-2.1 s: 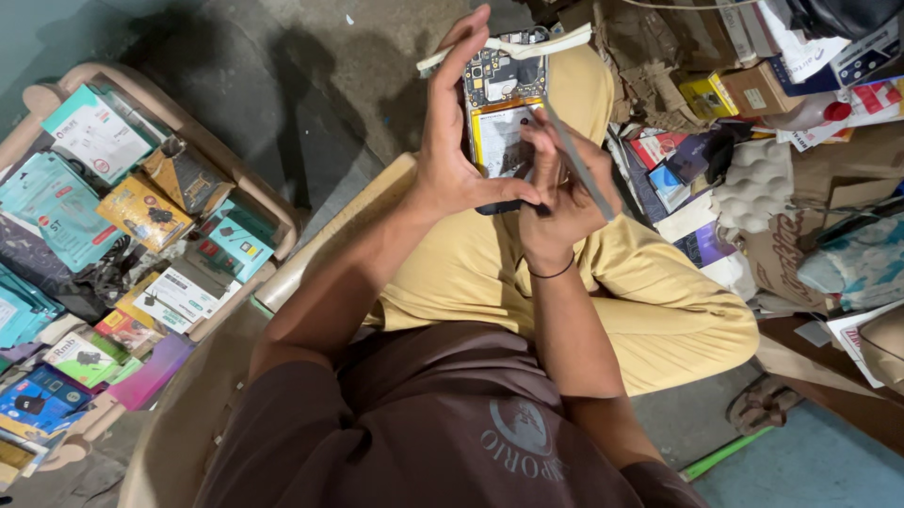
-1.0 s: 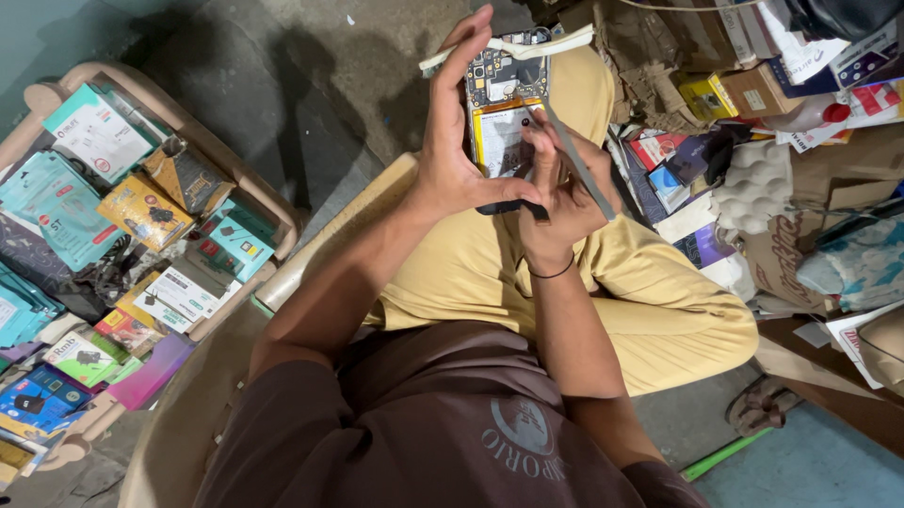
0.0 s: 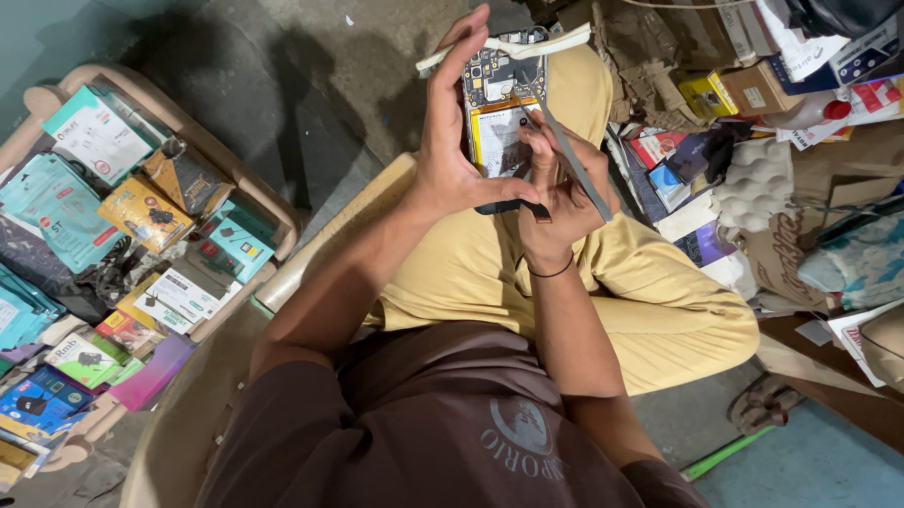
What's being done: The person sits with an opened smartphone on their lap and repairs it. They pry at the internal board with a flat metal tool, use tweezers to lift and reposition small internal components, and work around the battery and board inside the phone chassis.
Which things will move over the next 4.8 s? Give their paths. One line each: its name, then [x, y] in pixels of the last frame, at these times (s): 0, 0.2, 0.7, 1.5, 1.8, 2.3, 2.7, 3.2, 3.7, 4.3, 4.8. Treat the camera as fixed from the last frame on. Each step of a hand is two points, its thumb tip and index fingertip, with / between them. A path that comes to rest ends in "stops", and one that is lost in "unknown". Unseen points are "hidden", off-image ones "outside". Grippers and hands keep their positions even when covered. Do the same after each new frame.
metal tweezers: [575, 161] [578, 163] [582, 166] [645, 160] [730, 68] [536, 6] [638, 25] [590, 165] [593, 62] [584, 56] [563, 65]
white toothbrush: [504, 45] [505, 47] [503, 53] [498, 59] [503, 61] [505, 56] [583, 63] [576, 99] [587, 96] [597, 74] [591, 77]
left hand: [534, 202]/[474, 34] [535, 203]/[476, 36] [534, 204]/[474, 41] [530, 208]/[467, 46] [535, 209]/[472, 46] [533, 202]/[470, 38] [545, 191]/[484, 41] [511, 105]/[518, 83] [508, 107]/[518, 93] [513, 111]/[516, 89] [514, 108]/[514, 86]
right hand: [539, 138]/[551, 132] [541, 140]/[551, 135] [548, 144]/[559, 136] [654, 163]/[620, 149] [717, 57]/[731, 40] [526, 77]/[571, 21] [616, 56]/[679, 47] [612, 124]/[625, 155] [576, 115]/[639, 82] [595, 83]/[626, 60] [593, 86]/[616, 64]

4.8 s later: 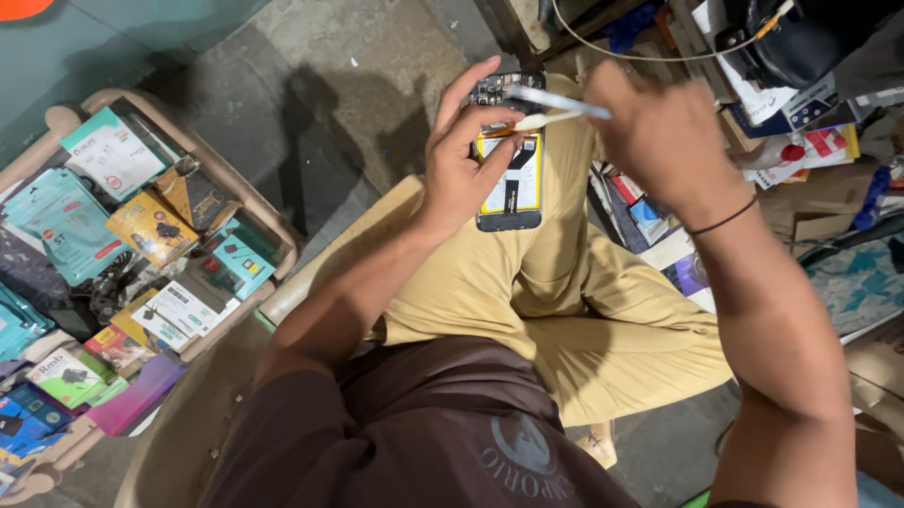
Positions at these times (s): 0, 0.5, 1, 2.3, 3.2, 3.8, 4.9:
white toothbrush: [582, 113] [574, 115] [578, 110] [564, 122] [566, 121] [574, 111] [567, 112]
left hand: [514, 138]/[515, 118] [513, 137]/[513, 117] [512, 136]/[512, 116] [529, 144]/[487, 89] [536, 148]/[486, 87] [538, 142]/[489, 81] [530, 145]/[480, 83]
right hand: [584, 121]/[604, 102] [586, 112]/[597, 108] [589, 112]/[601, 105] [595, 114]/[602, 108] stops

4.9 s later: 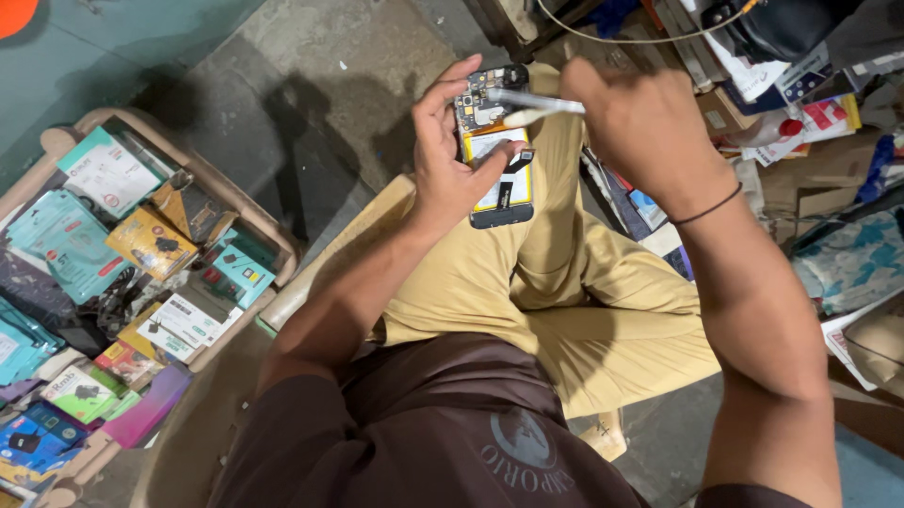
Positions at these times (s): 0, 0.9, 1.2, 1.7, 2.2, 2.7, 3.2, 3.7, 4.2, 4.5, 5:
metal tweezers: [537, 102] [565, 61] [572, 33] [518, 63] [522, 47] [552, 24] [552, 28] [486, 57] [477, 85] [475, 70] [466, 97]
white toothbrush: [554, 110] [577, 69] [573, 44] [539, 72] [541, 57] [572, 35] [570, 41] [499, 63] [498, 89] [495, 76] [487, 101]
left hand: [518, 145]/[465, 85] [522, 145]/[467, 85] [524, 144]/[468, 84] [523, 145]/[466, 84] [524, 144]/[466, 81] [521, 145]/[464, 84] [524, 144]/[458, 78] [530, 146]/[432, 67] [532, 145]/[427, 60] stops
right hand: [583, 105]/[586, 101] [601, 72]/[613, 71] [605, 44]/[611, 36] [569, 51]/[576, 49] [570, 49]/[575, 40] [586, 51]/[595, 42] [581, 49]/[593, 43] [542, 42]/[541, 40] [536, 52]/[545, 49] [527, 56]/[529, 47] [528, 69]/[528, 63]

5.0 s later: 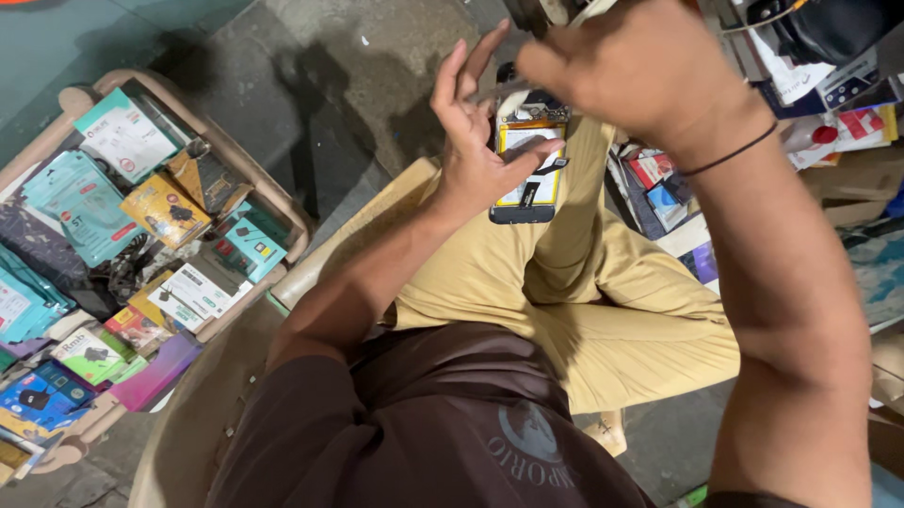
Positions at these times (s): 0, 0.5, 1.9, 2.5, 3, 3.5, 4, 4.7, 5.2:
opened smartphone: [530, 143] [530, 143] [546, 158] [550, 157] [548, 155] stops
metal tweezers: [501, 90] hidden [668, 135] [644, 143] [637, 125] [635, 124] [634, 122] [674, 109] [625, 115]
white toothbrush: [523, 96] hidden [484, 98] [483, 103] [479, 98] [476, 97] [473, 95] [468, 95] [459, 97]
left hand: [561, 145]/[463, 48] [558, 143]/[512, 73] [576, 225]/[517, 73] [573, 236]/[518, 80] [572, 233]/[513, 79] stops

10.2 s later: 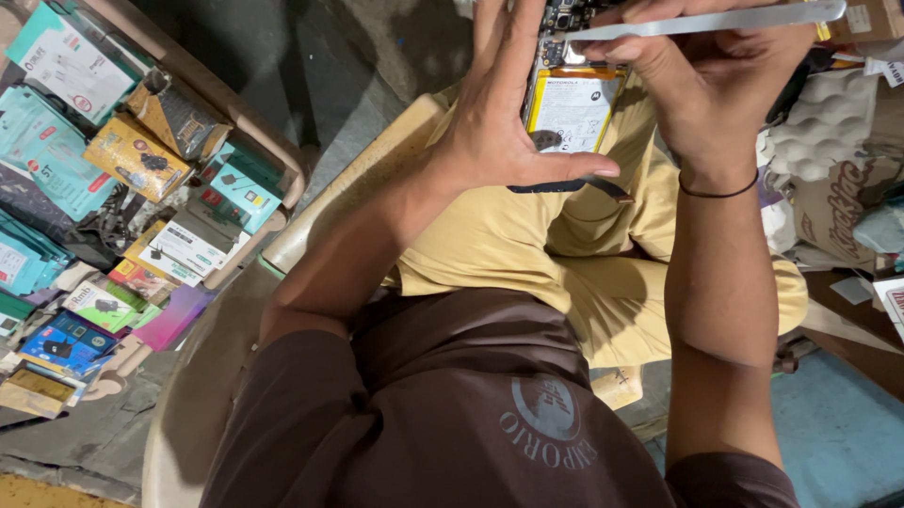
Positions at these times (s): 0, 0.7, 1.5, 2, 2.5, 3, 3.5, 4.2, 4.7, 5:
metal tweezers: [698, 23] [698, 20] [699, 18] [699, 21] [696, 23] [687, 13] [745, 204] [602, 211] [737, 94] [717, 93]
white toothbrush: hidden hidden hidden hidden hidden hidden hidden outside [483, 3] [465, 4]
left hand: [607, 168]/outside [608, 168]/outside [610, 167]/outside [610, 167]/outside [607, 167]/outside [606, 167]/outside [611, 164]/outside [602, 139]/outside [614, 173]/outside [611, 176]/outside
right hand: [622, 33]/[637, 30] [622, 31]/[635, 32] [623, 30]/[635, 29] [620, 34]/[634, 32] [618, 35]/[629, 31] [670, 28]/[678, 17] [714, 175]/[737, 167] [585, 169]/[589, 134] [734, 114]/[762, 100] [675, 92]/[708, 75]

